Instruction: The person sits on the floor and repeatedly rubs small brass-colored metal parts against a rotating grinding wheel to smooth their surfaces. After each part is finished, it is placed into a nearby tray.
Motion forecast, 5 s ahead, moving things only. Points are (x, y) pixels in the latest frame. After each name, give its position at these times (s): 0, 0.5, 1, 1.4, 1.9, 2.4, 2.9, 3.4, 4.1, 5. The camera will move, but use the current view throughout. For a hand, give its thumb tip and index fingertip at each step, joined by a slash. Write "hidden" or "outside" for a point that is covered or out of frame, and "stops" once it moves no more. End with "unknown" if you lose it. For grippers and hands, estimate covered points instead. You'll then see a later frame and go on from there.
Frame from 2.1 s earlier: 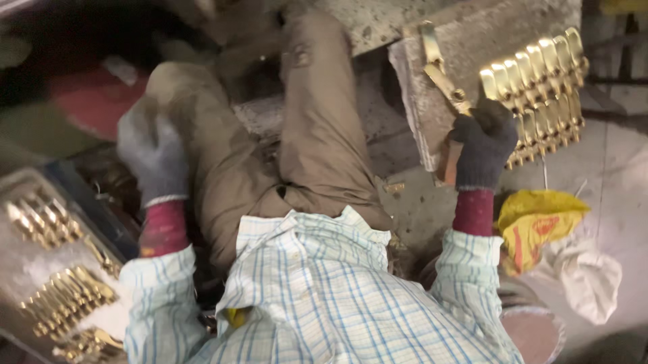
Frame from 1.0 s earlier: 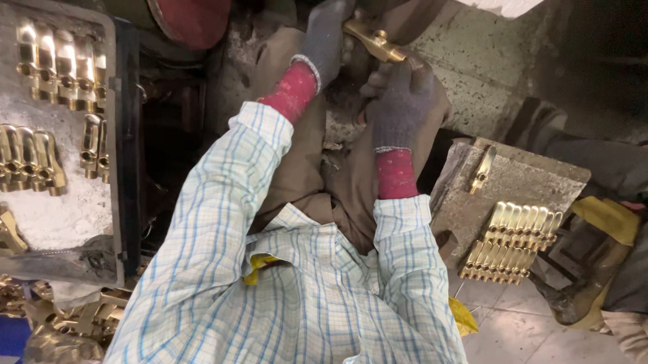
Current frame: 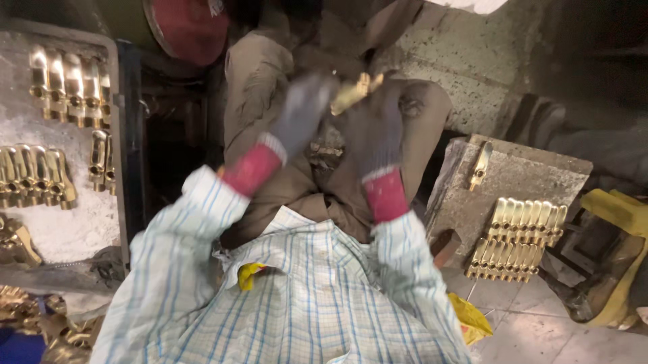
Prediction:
brass handle-shaped part: (353, 94) (357, 135) (388, 62) (381, 61) (379, 65) (377, 66) (375, 77) (370, 79) (379, 69) (374, 64)
left hand: (326, 75)/(331, 78) (337, 107)/(345, 108) (361, 62)/(366, 63) (351, 47)/(359, 58) (352, 57)/(368, 73) (356, 43)/(369, 56) (363, 71)/(371, 71) (360, 86)/(359, 65) (356, 57)/(364, 53) (359, 59)/(369, 52)
right hand: (340, 93)/(356, 90) (370, 158)/(360, 140) (418, 48)/(406, 57) (395, 70)/(403, 56) (412, 57)/(408, 64) (378, 79)/(378, 90) (367, 75)/(366, 85) (359, 80)/(359, 84) (383, 86)/(391, 67) (376, 78)/(383, 70)

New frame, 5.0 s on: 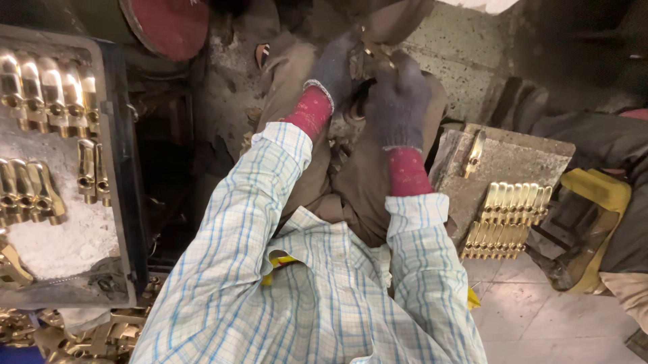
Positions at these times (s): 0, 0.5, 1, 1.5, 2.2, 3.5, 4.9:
brass handle-shaped part: (377, 55) (376, 58) (371, 56) (365, 53) (377, 46) (354, 45) (370, 86)
left hand: (360, 49)/(369, 42) (359, 35)/(381, 46) (362, 49)/(363, 59) (328, 37)/(341, 25) (340, 29)/(354, 37) (336, 20)/(333, 41) (358, 54)/(370, 55)
right hand: (382, 70)/(388, 61) (390, 74)/(378, 77) (387, 78)/(381, 76) (392, 80)/(388, 88) (414, 43)/(414, 26) (365, 65)/(379, 52) (352, 126)/(355, 92)

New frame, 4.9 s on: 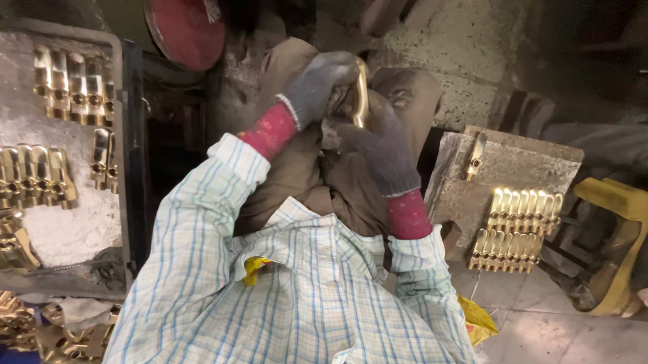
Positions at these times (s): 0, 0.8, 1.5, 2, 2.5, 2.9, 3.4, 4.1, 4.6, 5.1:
brass handle-shaped part: (360, 94) (358, 77) (369, 78) (367, 72) (365, 68) (361, 74) (363, 64) (366, 61) (347, 66) (370, 50)
left hand: (350, 66)/(362, 67) (357, 79)/(354, 59) (357, 56)/(373, 60) (351, 52)/(358, 47) (349, 62)/(361, 67) (358, 60)/(360, 56) (347, 48)/(361, 51) (358, 47)/(361, 55) (323, 64)/(331, 52) (338, 18)/(349, 24)
right hand: (341, 129)/(344, 99) (350, 71)/(350, 73) (364, 111)/(381, 97) (357, 107)/(358, 98) (371, 79)/(356, 82) (362, 94)/(351, 101) (349, 91)/(347, 88) (350, 80)/(347, 87) (358, 90)/(347, 97) (392, 42)/(388, 56)

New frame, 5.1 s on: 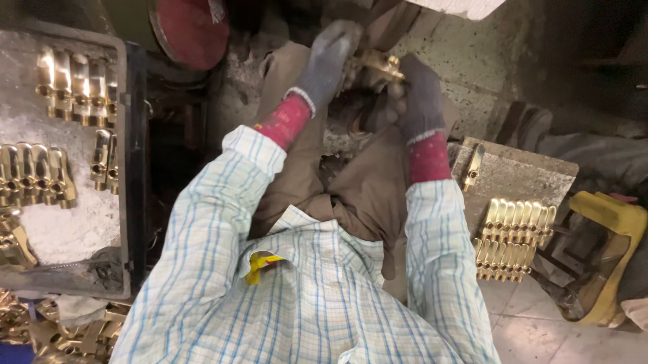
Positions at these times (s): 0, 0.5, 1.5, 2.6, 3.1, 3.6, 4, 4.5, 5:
brass handle-shaped part: (383, 67) (370, 74) (369, 138) (132, 107) hidden hidden hidden hidden hidden
left hand: (352, 32)/(362, 38) (341, 39)/(354, 32) (374, 108)/(389, 80) (113, 78)/(101, 70) unknown
right hand: (406, 60)/(401, 74) (399, 62)/(388, 60) (344, 192)/(346, 191) (263, 171)/(254, 158) (257, 160)/(260, 158) (319, 150)/(318, 140) (451, 176)/(468, 169) (476, 231)/(490, 231) (479, 229)/(489, 231)

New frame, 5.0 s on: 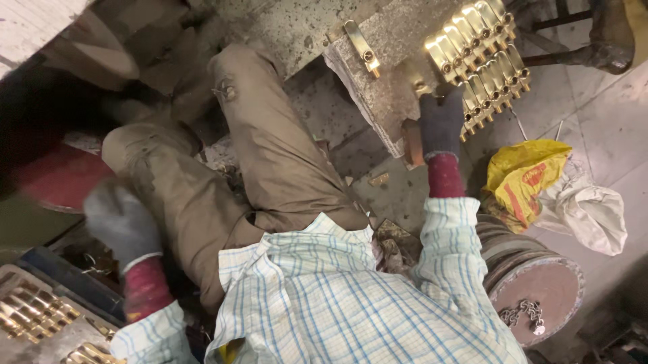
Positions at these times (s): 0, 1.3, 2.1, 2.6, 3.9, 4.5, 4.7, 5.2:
brass handle-shaped part: (419, 79) (189, 65) (238, 100) (243, 98) (215, 60) (232, 55) (233, 62) (233, 68)
left hand: (126, 189)/(120, 178) (149, 66)/(170, 70) (212, 109)/(219, 102) (210, 104)/(219, 97) (203, 81)/(210, 75) (207, 56)/(227, 54) (214, 56)/(227, 60) (237, 70)/(233, 61)
right hand: (421, 96)/(432, 88) (224, 50)/(225, 53) (241, 85)/(239, 86) (279, 92)/(267, 78) (228, 37)/(230, 37) (232, 67)/(238, 67) (223, 71)/(229, 72) (212, 77)/(224, 80)

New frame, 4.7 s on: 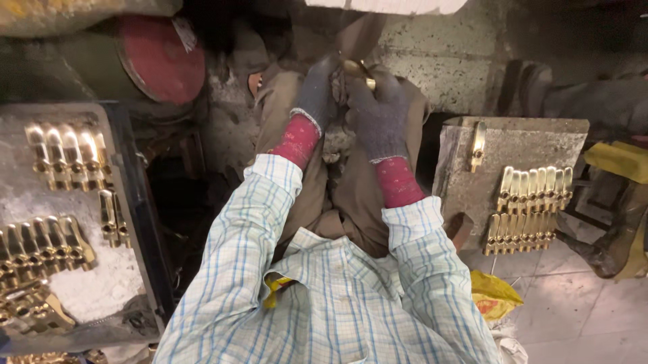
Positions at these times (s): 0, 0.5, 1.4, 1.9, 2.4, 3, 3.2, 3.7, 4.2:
brass handle-shaped part: (359, 74) (355, 78) (359, 76) (360, 78) (355, 82) (347, 70) (343, 70) (350, 81) (343, 60)
left hand: (334, 52)/(342, 63) (340, 75)/(342, 65) (331, 59)/(343, 66) (340, 70)/(347, 80) (340, 74)/(345, 67) (337, 66)/(341, 71) (330, 62)/(337, 69) (305, 64)/(321, 58) (305, 50)/(318, 61)
right hand: (354, 78)/(354, 80) (346, 78)/(348, 84) (366, 94)/(374, 73) (363, 96)/(363, 80) (357, 91)/(363, 83) (365, 87)/(362, 85) (356, 88)/(360, 76) (379, 92)/(376, 71) (379, 58)/(375, 48)

